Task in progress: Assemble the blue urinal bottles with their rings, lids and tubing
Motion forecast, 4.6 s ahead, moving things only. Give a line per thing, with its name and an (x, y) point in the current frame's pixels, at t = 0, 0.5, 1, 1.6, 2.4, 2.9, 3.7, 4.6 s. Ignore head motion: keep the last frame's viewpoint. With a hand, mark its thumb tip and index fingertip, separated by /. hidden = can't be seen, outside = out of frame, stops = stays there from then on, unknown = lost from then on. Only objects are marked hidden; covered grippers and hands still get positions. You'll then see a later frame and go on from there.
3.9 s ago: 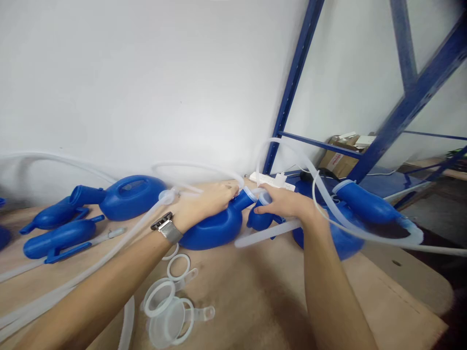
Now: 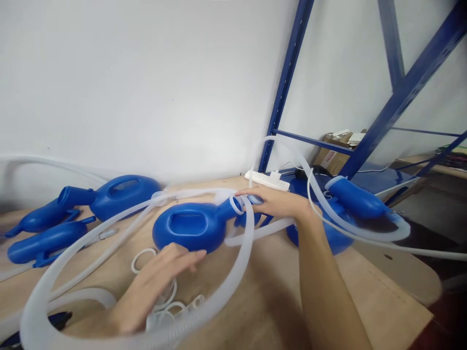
blue urinal bottle: (191, 227) (191, 227) (191, 227) (184, 243) (188, 238) (187, 237) (190, 240) (190, 236)
blue funnel receiver: (250, 216) (266, 179) (259, 210) (253, 266) stops
translucent corrugated tube: (197, 316) (214, 186) (210, 189) (184, 218) stops
white plastic ring: (236, 204) (236, 204) (236, 204) (234, 212) (233, 201) (232, 206) (232, 195) (230, 197)
left hand: (178, 282)/(201, 243) (187, 184)/(185, 199) (207, 195)/(188, 197) (237, 220)/(239, 220) (233, 221)/(222, 204) (227, 226)/(229, 204) (231, 213)/(220, 205) (229, 215)/(233, 187)
right hand: (240, 207)/(233, 197) (272, 162)/(268, 154) (251, 190)/(249, 175) (243, 212)/(239, 205) (222, 202)/(240, 212) (222, 207)/(240, 213) (228, 187)/(234, 203) (234, 187)/(234, 195)

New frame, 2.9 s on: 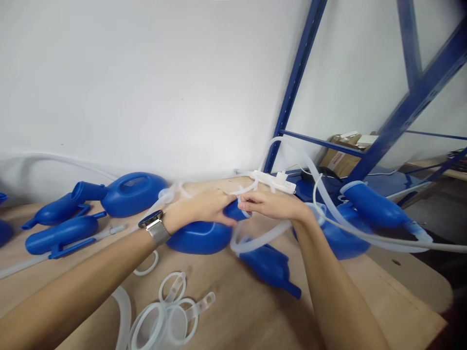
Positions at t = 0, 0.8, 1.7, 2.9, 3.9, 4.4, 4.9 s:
blue urinal bottle: (200, 234) (202, 237) (201, 233) (206, 192) (209, 193) (192, 189) (192, 189)
blue funnel receiver: (269, 265) (269, 265) (269, 265) (269, 265) (269, 265) (269, 265) (237, 245)
white plastic ring: (244, 205) (243, 195) (243, 197) hidden hidden (149, 270) (152, 268)
translucent lid with tab: hidden hidden hidden hidden hidden (241, 254) (222, 235)
white plastic ring: hidden hidden (244, 248) (244, 248) (244, 248) (237, 242) (230, 235)
left hand: (237, 225)/(238, 204) (240, 213)/(229, 204) (238, 214)/(242, 186) unknown
right hand: (234, 206)/(251, 213) (239, 186)/(244, 202) (245, 186)/(245, 194) (210, 205)/(217, 195) (206, 198)/(213, 178) (210, 235)/(219, 237) (232, 255)/(223, 218)

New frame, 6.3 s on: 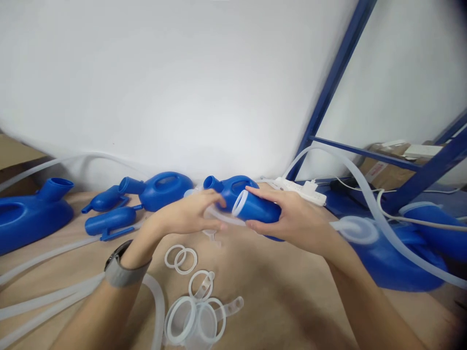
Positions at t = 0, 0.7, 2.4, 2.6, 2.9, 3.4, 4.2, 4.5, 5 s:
blue urinal bottle: (394, 258) (394, 258) (368, 253) (321, 245) (304, 243) (298, 243) stops
blue funnel receiver: (259, 209) (235, 218) (195, 208) (197, 201) stops
translucent corrugated tube: (352, 169) (352, 169) (352, 169) (352, 169) (287, 175) (290, 175) (285, 153) (272, 151) (252, 211)
white plastic ring: (240, 202) (179, 241) (163, 260) stops
white plastic ring: (358, 231) (358, 231) (358, 231) (358, 231) (358, 231) (358, 231) (358, 231) (358, 231) (281, 210)
left hand: (227, 225)/(225, 211) (187, 243)/(187, 237) (204, 197)/(211, 190) (255, 214)/(259, 200) (268, 222)/(277, 204) (277, 216)/(273, 217) (233, 177)/(237, 180) (235, 161)/(239, 161) (271, 204)/(254, 210)
right hand: (247, 218)/(241, 190) (228, 238)/(218, 199) (349, 234)/(346, 220) (306, 228)/(304, 211) (289, 227)/(280, 210) (303, 243)/(297, 221) (302, 235)/(297, 216) (304, 238)/(299, 217) (305, 239)/(297, 214)

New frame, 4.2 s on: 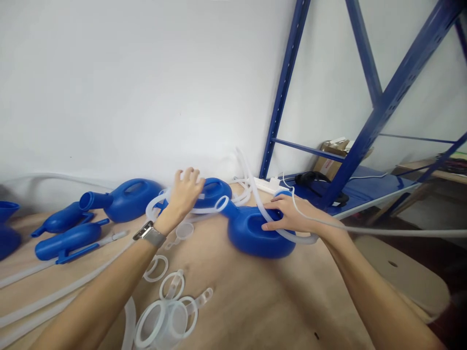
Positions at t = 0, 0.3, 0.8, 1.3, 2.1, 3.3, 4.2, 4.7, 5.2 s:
blue funnel receiver: (283, 196) (283, 196) (283, 196) (283, 196) (298, 213) (218, 189) (231, 190) (223, 192) (240, 177)
translucent corrugated tube: (237, 156) (231, 155) (200, 207) stops
white plastic ring: (222, 203) (222, 203) (230, 206) (227, 208) hidden (183, 252) stops
translucent lid with tab: hidden hidden hidden hidden hidden (191, 179) (171, 233) (201, 268) (201, 268)
white plastic ring: hidden hidden hidden hidden hidden (195, 180) (204, 187) (194, 187) (176, 258)
left hand: (200, 180)/(206, 183) (203, 166)/(208, 166) (234, 201)/(220, 209) (232, 201)/(220, 214) unknown
right hand: (260, 226)/(260, 210) (261, 228)/(260, 211) (262, 228)/(259, 208) (264, 232)/(258, 211) (303, 220)/(302, 202) (237, 206)/(207, 174) (256, 201)/(224, 178) (245, 203)/(215, 174) (260, 193)/(244, 159)

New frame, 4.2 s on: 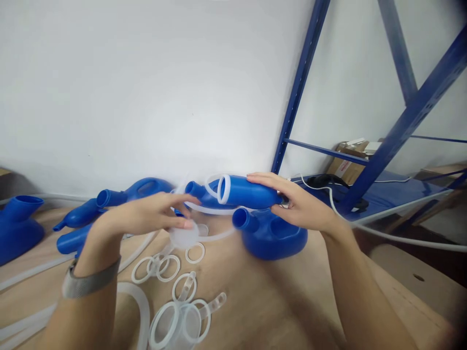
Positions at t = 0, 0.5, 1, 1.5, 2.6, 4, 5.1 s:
blue funnel receiver: (250, 193) (240, 194) (257, 179) (208, 180) (225, 184) (225, 180) (159, 188)
translucent corrugated tube: (208, 209) (208, 209) (208, 209) (206, 211) (249, 202) (225, 210) (219, 189)
translucent lid with tab: (185, 234) (215, 273) stops
white plastic ring: (224, 190) (214, 190) (194, 260) (187, 285) stops
left hand: (196, 213)/(199, 203) (221, 196)/(208, 204) (200, 230)/(199, 228) (217, 185)/(206, 166) (231, 184)/(215, 181) (226, 194)/(220, 174) (177, 182)/(167, 171)
right hand: (274, 205)/(242, 179) (261, 206)/(232, 175) (276, 196)/(261, 160) (246, 188)/(249, 187) (256, 180)/(259, 188) (244, 193)/(244, 183) (258, 192)/(255, 198)

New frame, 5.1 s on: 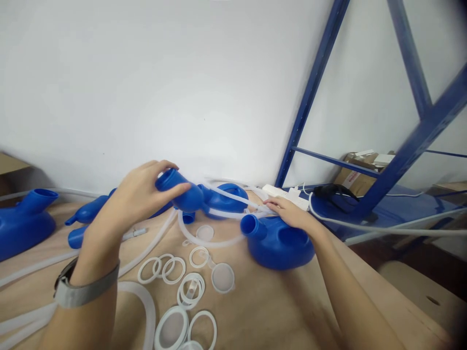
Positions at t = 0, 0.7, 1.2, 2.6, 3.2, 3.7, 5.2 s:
blue urinal bottle: (280, 242) (280, 242) (280, 242) (275, 248) (270, 256) (269, 257) (273, 273)
blue funnel receiver: (180, 191) (206, 194) (212, 200) (218, 211) stops
translucent corrugated tube: (226, 193) (231, 192) (233, 192) (237, 195) stops
white plastic ring: (199, 257) (199, 257) (199, 257) (199, 257) (196, 245) (193, 236) (220, 235)
left hand: (190, 184)/(179, 174) (206, 197)/(202, 187) (210, 204)/(212, 193) (200, 212)/(199, 212) unknown
right hand: (266, 199)/(262, 205) (272, 198)/(273, 203) (275, 197)/(279, 198) (267, 229)/(267, 215) (271, 243)/(264, 221) (270, 236)/(265, 221) (269, 240)/(257, 224)

